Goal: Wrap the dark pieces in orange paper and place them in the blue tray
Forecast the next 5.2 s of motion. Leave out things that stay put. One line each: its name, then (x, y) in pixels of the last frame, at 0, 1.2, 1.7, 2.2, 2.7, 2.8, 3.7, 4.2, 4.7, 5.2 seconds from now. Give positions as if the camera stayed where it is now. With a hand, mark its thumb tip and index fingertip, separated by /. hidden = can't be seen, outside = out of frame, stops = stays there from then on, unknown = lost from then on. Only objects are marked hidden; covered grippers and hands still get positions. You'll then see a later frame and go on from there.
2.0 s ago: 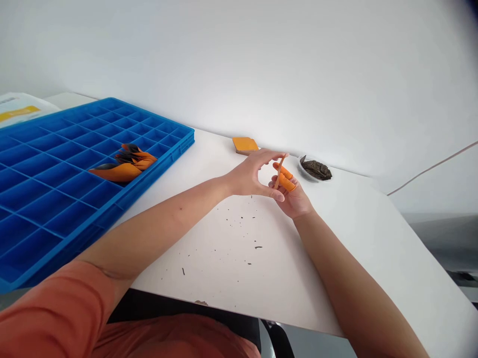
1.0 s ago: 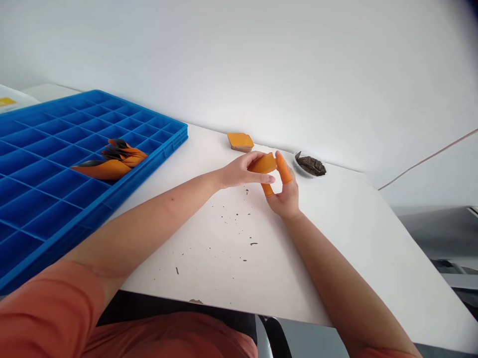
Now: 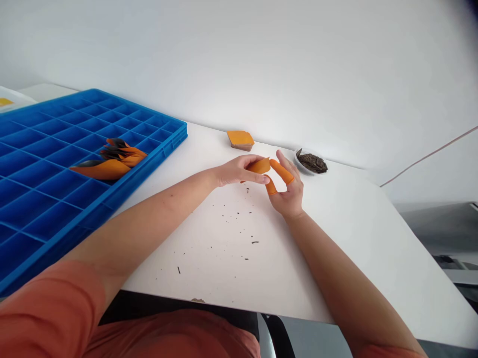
left hand: (272, 182)/(267, 173) (271, 169)/(271, 171) (272, 174)/(268, 173) (272, 176)/(274, 168) (271, 177)/(271, 170) (271, 177)/(272, 169) (274, 180)/(269, 173) (273, 177)/(272, 172) (273, 179)/(273, 172) (275, 181)/(265, 177)

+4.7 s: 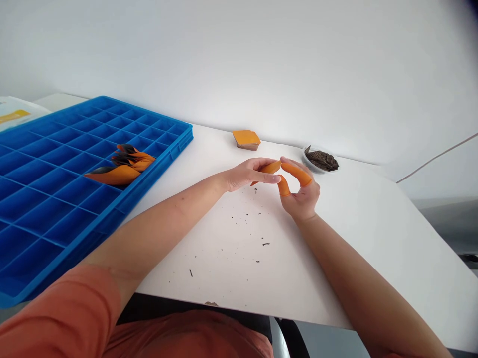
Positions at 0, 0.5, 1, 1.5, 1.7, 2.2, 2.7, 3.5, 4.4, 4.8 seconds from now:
left hand: (283, 179)/(283, 172) (286, 182)/(275, 178) (281, 178)/(271, 177) (281, 177)/(280, 175) (280, 175)/(280, 176) (278, 176)/(275, 177) (277, 176)/(280, 176) (276, 173)/(281, 169) (276, 171)/(283, 169) (279, 173)/(282, 173)

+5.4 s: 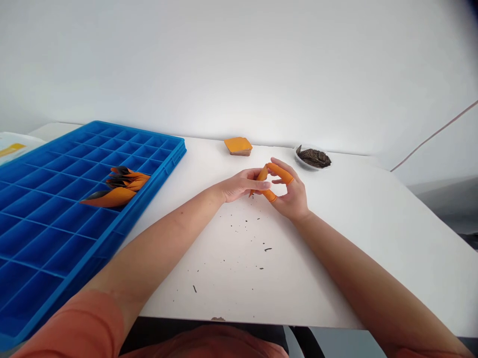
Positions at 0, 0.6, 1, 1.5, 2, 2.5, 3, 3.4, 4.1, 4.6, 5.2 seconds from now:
orange paper wrapper: (261, 177) (263, 183) (263, 183) (263, 183) (263, 183) (262, 183) (255, 189) (255, 190) (256, 188) (256, 191) (260, 194)
left hand: (274, 185)/(265, 183) (272, 192)/(273, 188) (271, 193)/(272, 191) (270, 192)/(270, 191) (269, 193)/(272, 191) (269, 193)/(270, 191) (269, 197)/(268, 194) (268, 197)/(268, 195) (266, 197)/(274, 194) (266, 199)/(276, 195) (272, 211)/(279, 199)
right hand: (262, 186)/(267, 164) (266, 183)/(267, 172) (266, 183)/(267, 177) (269, 181)/(265, 174) (269, 181)/(264, 178) (267, 182)/(265, 181) (267, 186)/(263, 183) (270, 186)/(264, 181) (270, 187)/(263, 183) (266, 188)/(262, 184) (266, 194)/(266, 188)

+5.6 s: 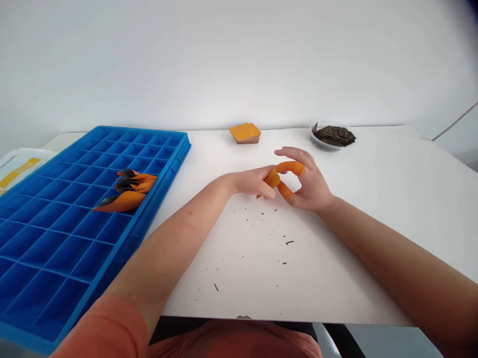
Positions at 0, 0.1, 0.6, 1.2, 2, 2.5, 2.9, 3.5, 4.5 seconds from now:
orange paper wrapper: (271, 180) (270, 179) (275, 183) (264, 179) (271, 183) (272, 181) (271, 176) (269, 173) (265, 172)
left hand: (269, 199)/(288, 181) (269, 198)/(287, 180) (272, 202)/(289, 182) (264, 187)/(281, 172) (269, 197)/(287, 183) (273, 195)/(285, 182) (271, 189)/(280, 177) (264, 183)/(269, 175) (265, 179)/(272, 176)
right hand: (281, 182)/(277, 175) (280, 182)/(276, 175) (280, 180)/(281, 178) (280, 177)/(271, 175) (274, 190)/(267, 191) (276, 183)/(276, 192) (280, 180)/(280, 187) (277, 179)/(274, 183) (287, 173)/(271, 177)

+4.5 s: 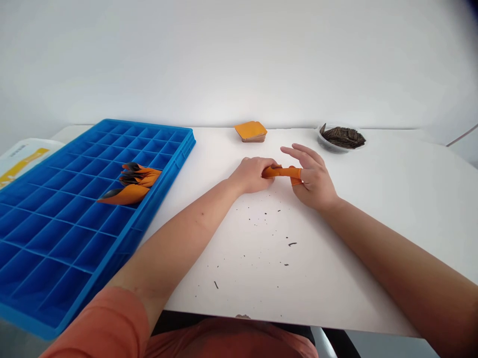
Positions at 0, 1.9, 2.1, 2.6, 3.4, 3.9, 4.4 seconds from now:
dark diamond-shaped piece: hidden hidden (361, 125) (292, 157) (286, 159) (290, 157) (286, 155)
left hand: (270, 179)/(277, 176) (267, 172)/(274, 166) (266, 171)/(275, 164) (265, 172)/(272, 170) (265, 174)/(263, 171) stops

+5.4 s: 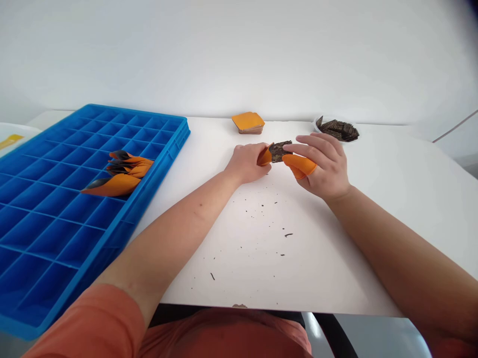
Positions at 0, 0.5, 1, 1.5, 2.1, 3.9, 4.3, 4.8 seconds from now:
orange paper wrapper: (265, 156) (269, 160) (270, 160) (269, 157) (268, 154) hidden (256, 163) (258, 163)
dark diamond-shaped piece: (279, 151) (287, 152) (292, 145) (293, 150) (290, 151) (279, 157) (279, 159) (281, 161)
left hand: (265, 166)/(265, 162) (270, 168)/(269, 166) (272, 172)/(278, 162) (269, 170)/(275, 163) (267, 169)/(273, 160) unknown
right hand: (284, 159)/(283, 157) (301, 153)/(297, 148) (306, 145)/(302, 141) (309, 150)/(301, 147) (306, 152)/(298, 151) (294, 163)/(287, 165) stops

